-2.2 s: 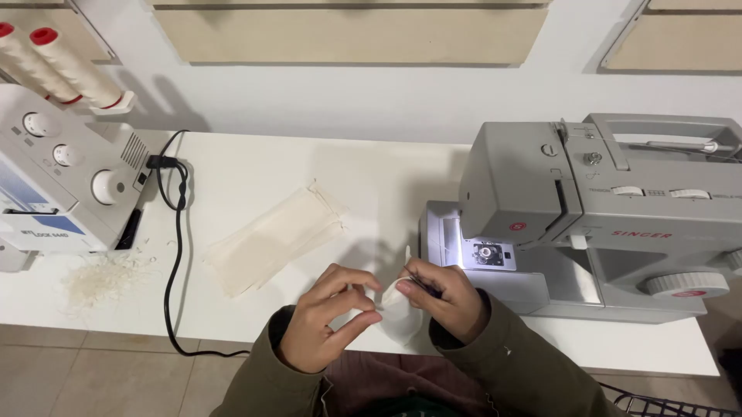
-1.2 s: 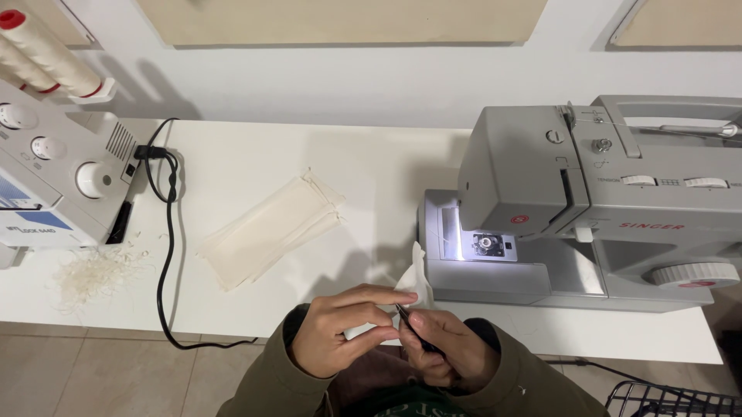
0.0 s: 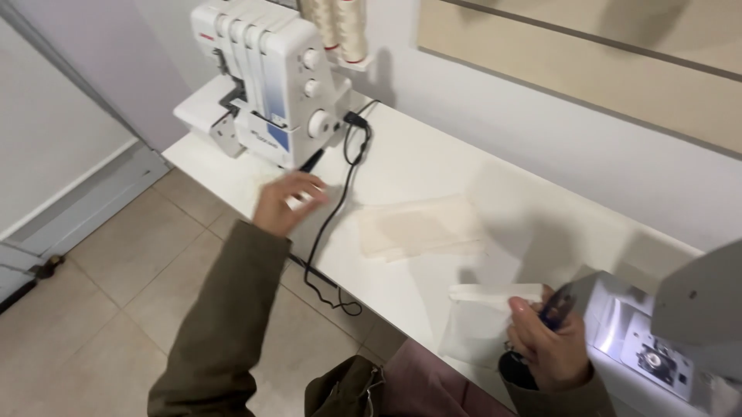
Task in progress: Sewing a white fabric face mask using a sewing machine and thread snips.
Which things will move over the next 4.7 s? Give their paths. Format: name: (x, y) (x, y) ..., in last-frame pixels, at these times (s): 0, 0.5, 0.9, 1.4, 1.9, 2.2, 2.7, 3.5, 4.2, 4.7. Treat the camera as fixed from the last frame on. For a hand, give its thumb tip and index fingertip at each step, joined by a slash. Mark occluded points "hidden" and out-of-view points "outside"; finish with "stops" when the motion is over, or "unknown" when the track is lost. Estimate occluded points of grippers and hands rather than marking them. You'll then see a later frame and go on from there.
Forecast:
white fabric mask piece: (485, 319) (452, 313) (447, 327) (451, 338) (449, 343) (446, 340) (452, 325) (454, 330) (472, 312) (457, 329)
dark thread snips: (555, 308) (493, 310) (484, 311) (471, 341) (463, 333) (460, 327) (465, 334) (464, 331) (510, 328) (543, 339)
left hand: (321, 201)/(322, 198) (363, 225)/(363, 217) (453, 305)/(447, 297) (449, 321)/(454, 315) (451, 325)/(455, 316) (450, 321)/(453, 310) (448, 311)/(453, 306) (459, 320)/(465, 312) (470, 310)/(473, 292) (459, 311)/(457, 304)
right hand: (514, 302)/(522, 304) (466, 302)/(477, 291) (447, 316)/(460, 303) (458, 346)/(464, 340) (456, 338)/(456, 340) (456, 332)/(457, 338) (471, 342)/(461, 359) (470, 340)/(453, 351) (471, 324)/(483, 310) (518, 309)/(523, 276)

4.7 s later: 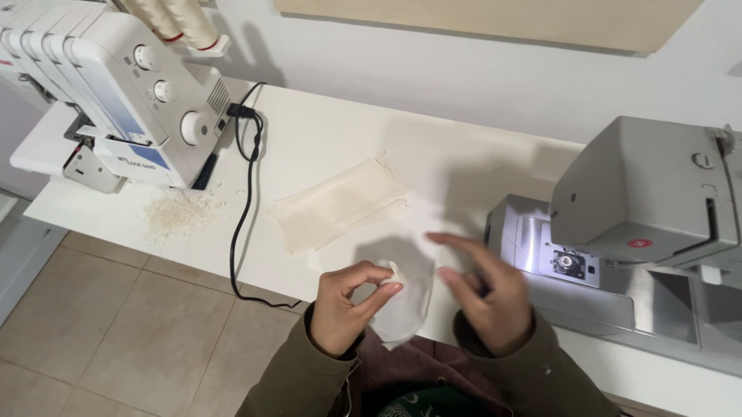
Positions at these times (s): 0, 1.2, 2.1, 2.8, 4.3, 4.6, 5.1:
white fabric mask piece: (401, 303) (410, 317) (412, 322) (412, 319) (417, 315) (416, 319) (512, 399)
dark thread snips: (480, 286) (436, 299) (436, 299) (435, 300) (428, 301) (434, 301) (557, 403)
left hand: (398, 286)/(395, 279) (409, 300)/(408, 292) (412, 307)/(409, 299) (413, 307)/(410, 297) (416, 308)/(417, 299) (417, 303)/(417, 294) (500, 368)/(507, 354)
right hand: (451, 266)/(448, 232) (424, 309)/(438, 291) (427, 308)/(440, 292) (427, 306)/(441, 291) (424, 310)/(436, 300) (428, 313)/(440, 300) (524, 415)/(512, 387)

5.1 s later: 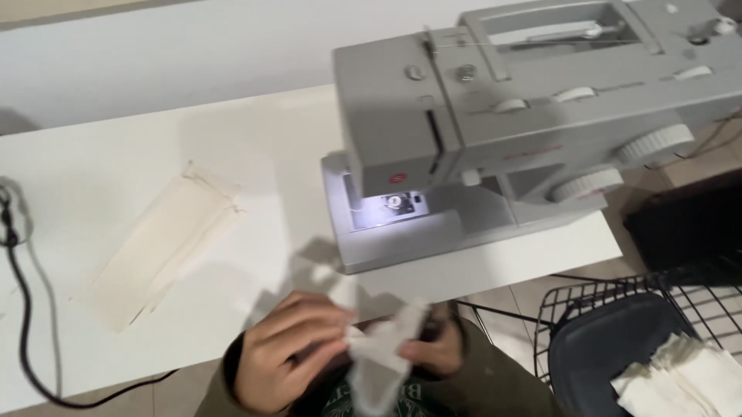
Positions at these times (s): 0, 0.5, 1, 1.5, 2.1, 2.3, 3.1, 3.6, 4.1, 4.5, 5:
white fabric mask piece: (380, 353) (505, 290) (332, 302) (294, 320) (228, 332) (228, 348) (274, 333) (297, 326) (296, 329) (295, 330) (302, 326)
dark thread snips: (430, 326) (558, 301) (348, 300) (289, 298) (255, 281) (262, 291) (327, 277) (356, 267) (338, 314) (334, 316) (366, 290)
left hand: (343, 343)/(340, 327) (442, 310)/(443, 304) (438, 359)/(450, 342) (243, 355)/(232, 338) (146, 311)/(157, 276) (206, 308)/(210, 297) (227, 324)/(226, 290) (299, 290)/(300, 282) (290, 289)/(294, 281) (288, 288)/(296, 279) (307, 292)/(304, 269)
right hand: (406, 354)/(394, 332) (520, 292)/(518, 289) (339, 311)/(336, 295) (288, 310)/(280, 284) (231, 313)/(227, 295) (237, 327)/(228, 304) (298, 295)/(302, 283) (321, 280)/(322, 271) (312, 295)/(309, 286) (314, 292)/(306, 284) (334, 292)/(327, 262)

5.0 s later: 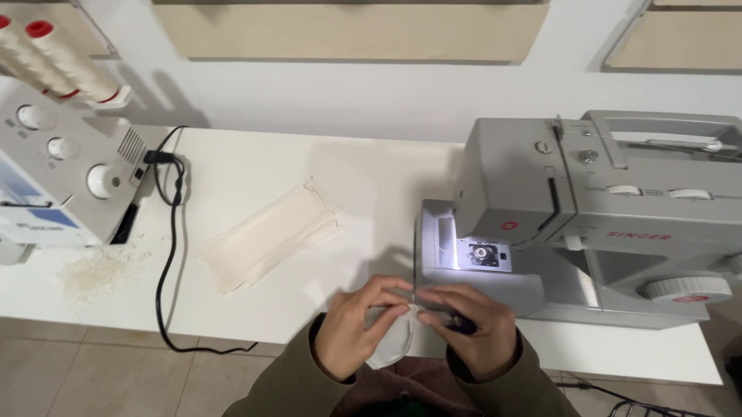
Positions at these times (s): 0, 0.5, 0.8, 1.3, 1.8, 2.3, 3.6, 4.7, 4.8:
white fabric mask piece: (392, 336) (435, 303) (442, 292) (445, 288) (451, 279) (457, 268) (463, 263) (452, 262) (455, 261)
dark thread snips: (457, 323) (492, 279) (498, 275) (502, 285) (499, 280) hidden hidden (577, 263) (577, 263)
left hand: (404, 307)/(406, 286) (438, 276)/(432, 266) (434, 268)/(433, 253) (429, 278)/(425, 231) (468, 320)/(475, 269) (470, 306)/(487, 258) (465, 306)/(475, 259) (467, 320)/(477, 291) (464, 306)/(470, 285)
right hand: (426, 316)/(428, 287) (481, 292)/(491, 269) (484, 287)/(495, 263) (500, 297)/(490, 262) (502, 291)/(487, 259) (550, 280)/(546, 272) (533, 250)/(537, 229) (490, 299)/(494, 285) (492, 299)/(496, 283)

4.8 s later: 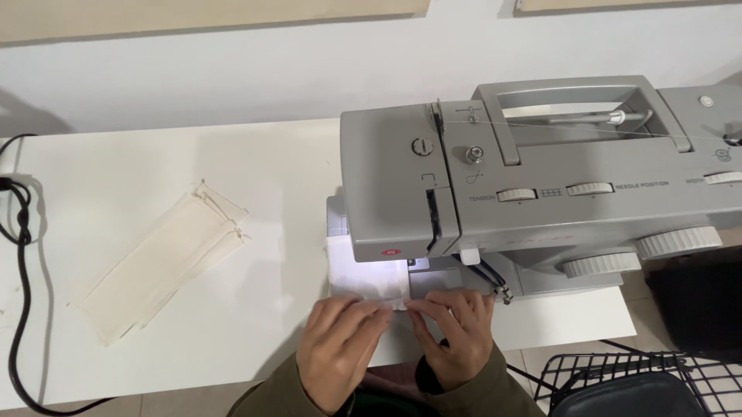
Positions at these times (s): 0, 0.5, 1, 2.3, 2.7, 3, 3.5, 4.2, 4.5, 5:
left hand: (381, 330)/(384, 308) (401, 314)/(401, 298) (398, 310)/(399, 299) (383, 318)/(386, 304) (370, 317)/(396, 290) (374, 323)/(400, 302) (387, 338)/(401, 302) (390, 337)/(403, 300) (391, 341)/(402, 302) (397, 341)/(406, 292)
right hand: (414, 313)/(414, 299) (413, 313)/(420, 304) (411, 312)/(414, 294) (412, 319)/(407, 303) (412, 314)/(409, 307) (408, 323)/(415, 313) (463, 279)/(468, 262) (485, 282)/(463, 262) (491, 288)/(466, 261) (480, 286)/(461, 265)

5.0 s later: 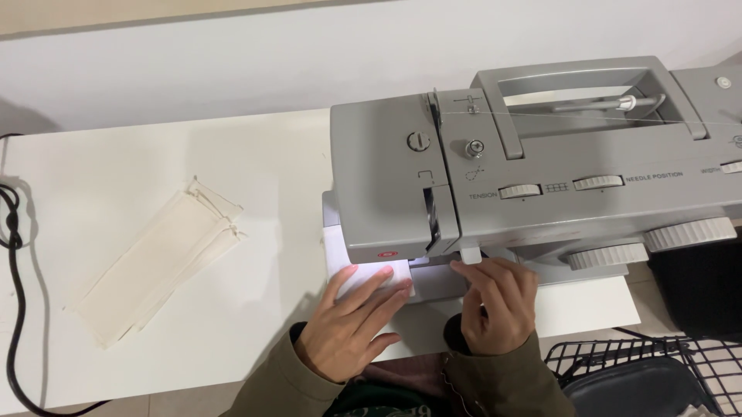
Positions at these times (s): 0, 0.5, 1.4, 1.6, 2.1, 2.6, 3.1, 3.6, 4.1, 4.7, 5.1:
white fabric mask piece: (368, 268) (364, 266) (338, 235) (336, 229) (336, 230) (335, 229) (330, 219) (330, 214) (331, 215) (329, 218) (335, 228)
left hand: (396, 340)/(405, 291) (394, 336)/(404, 277) (396, 321)/(398, 263) (388, 315)/(387, 258) (388, 310)/(385, 264) (394, 311)/(384, 265) (399, 305)/(387, 256) (401, 305)/(392, 258) (400, 307)/(390, 262) (398, 305)/(388, 254) (344, 259)/(342, 203)
right hand: (480, 282)/(461, 262) (451, 302)/(432, 282) (447, 298)/(426, 276) (447, 298)/(427, 275) (426, 280)/(420, 263) (420, 279)/(415, 263) (481, 276)/(471, 258) (490, 279)/(470, 263) (485, 277)/(466, 263) (509, 287)/(508, 280) (475, 261)/(475, 237)

